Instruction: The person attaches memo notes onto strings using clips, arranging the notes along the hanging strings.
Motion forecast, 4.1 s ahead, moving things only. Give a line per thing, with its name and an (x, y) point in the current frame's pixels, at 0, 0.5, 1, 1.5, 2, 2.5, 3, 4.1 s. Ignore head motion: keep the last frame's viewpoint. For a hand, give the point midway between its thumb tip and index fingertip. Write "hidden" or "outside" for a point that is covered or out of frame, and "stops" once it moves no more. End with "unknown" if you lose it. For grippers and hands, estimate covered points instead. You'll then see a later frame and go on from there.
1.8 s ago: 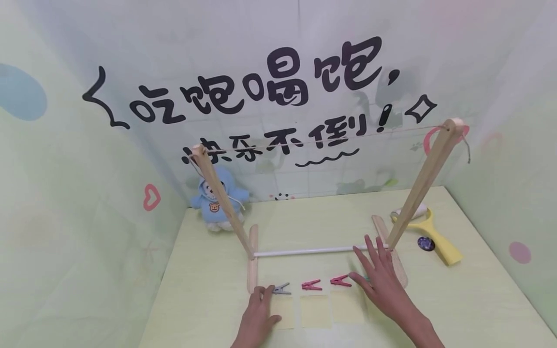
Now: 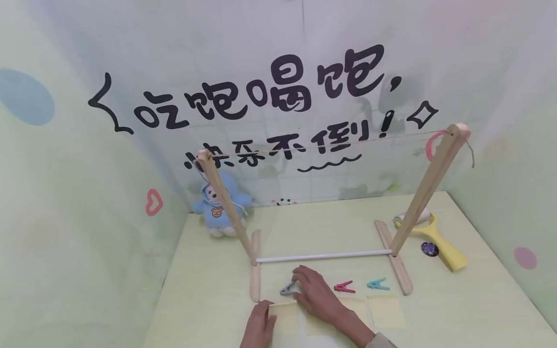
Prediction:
gray clothespin: (288, 288) (303, 277) (310, 256) (313, 225) (312, 177) (295, 141) (285, 141) (279, 155)
yellow memo note: (284, 318) (284, 310) (283, 287) (280, 232) (285, 191) (282, 171) (279, 167) (277, 170)
left hand: (278, 314) (278, 306) (274, 286) (271, 233) (274, 185) (268, 166) (265, 159) (267, 165)
right hand: (295, 291) (303, 276) (313, 257) (321, 225) (320, 169) (301, 131) (288, 134) (283, 143)

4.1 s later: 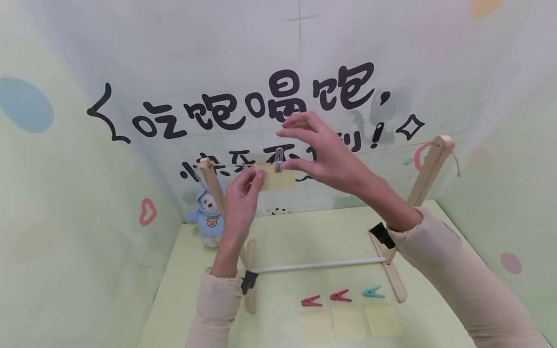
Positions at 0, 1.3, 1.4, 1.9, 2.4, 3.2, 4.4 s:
red clothespin: (311, 302) (311, 302) (311, 302) (311, 302) (311, 302) (311, 301) (324, 288)
left hand: (266, 172) (272, 193) (276, 205) (300, 300) (308, 321) (308, 326) (305, 318)
right hand: (282, 151) (360, 263) (361, 265) (361, 271) (340, 285) (320, 304) (322, 287)

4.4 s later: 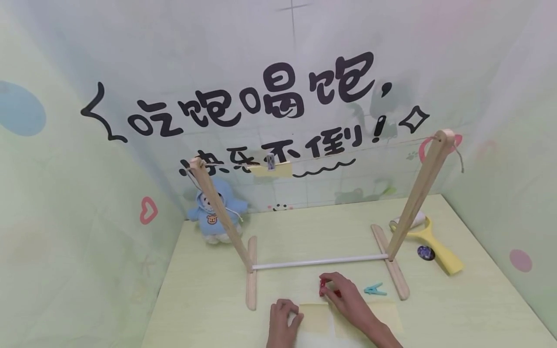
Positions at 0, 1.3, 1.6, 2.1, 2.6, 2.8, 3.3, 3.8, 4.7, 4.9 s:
red clothespin: (323, 287) (326, 194) (327, 163) (321, 146) (317, 150) (316, 150) (312, 151) (313, 157) stops
yellow memo note: (314, 318) (312, 197) (317, 181) (315, 175) stops
left hand: (304, 317) (299, 199) (301, 184) (300, 177) (299, 175) (299, 175) (298, 174) (299, 177) (299, 181) (301, 182)
right hand: (321, 286) (326, 193) (330, 160) (323, 141) (317, 143) (316, 144) (313, 145) (319, 145) (393, 222) (390, 234)

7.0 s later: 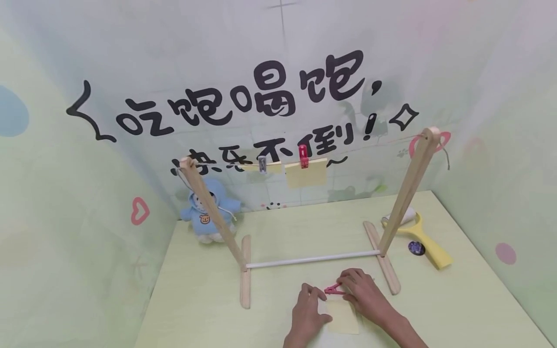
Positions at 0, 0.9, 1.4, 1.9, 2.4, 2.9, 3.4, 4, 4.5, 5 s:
red clothespin: (333, 289) (334, 290) (336, 285) (345, 276) (360, 244) (372, 193) (371, 157) (361, 139) (356, 141) (352, 144)
yellow memo note: (342, 317) (341, 315) (340, 312) (341, 308) (338, 273) (346, 214) (352, 183) (351, 169) stops
left hand: (331, 312) (329, 313) (329, 311) (332, 308) (327, 273) (333, 214) (339, 183) (337, 169) stops
right hand: (342, 293) (343, 293) (343, 287) (347, 274) (366, 243) (384, 193) (383, 152) (372, 131) (364, 133) (359, 139)

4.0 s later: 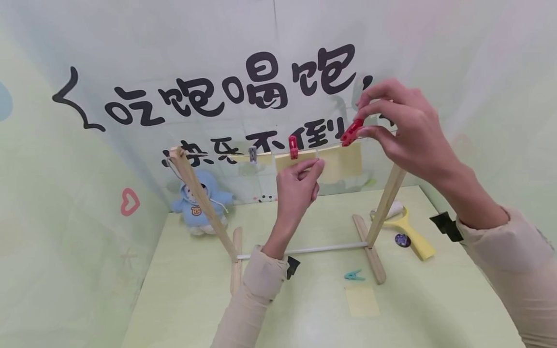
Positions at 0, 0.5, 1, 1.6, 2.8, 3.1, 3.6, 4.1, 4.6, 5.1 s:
red clothespin: (352, 133) (346, 136) (343, 139) stops
left hand: (326, 162) (327, 160) (326, 159) (327, 161) (339, 236) (346, 289) (356, 300) (356, 301) stops
right hand: (361, 125) (353, 127) (348, 133) (357, 134) (390, 252) (383, 258) (367, 268) (362, 275) stops

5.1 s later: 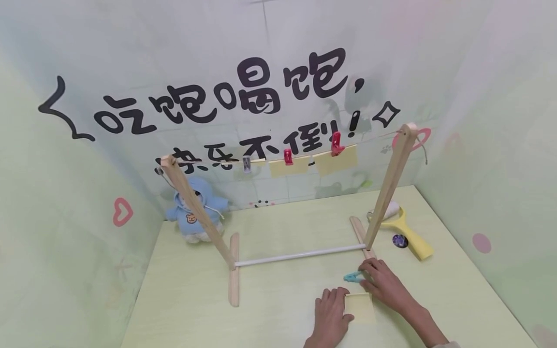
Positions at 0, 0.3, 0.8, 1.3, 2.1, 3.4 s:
teal clothespin: (352, 277) (355, 275) (360, 270) (377, 236) (398, 164) (384, 131)
yellow memo note: (359, 308) (359, 309) (359, 309) (354, 271) (373, 177) (373, 157)
left hand: (355, 308) (354, 306) (351, 306) (346, 267) (360, 178) (361, 156)
right hand: (362, 279) (363, 274) (365, 266) (382, 234) (407, 159) (393, 125)

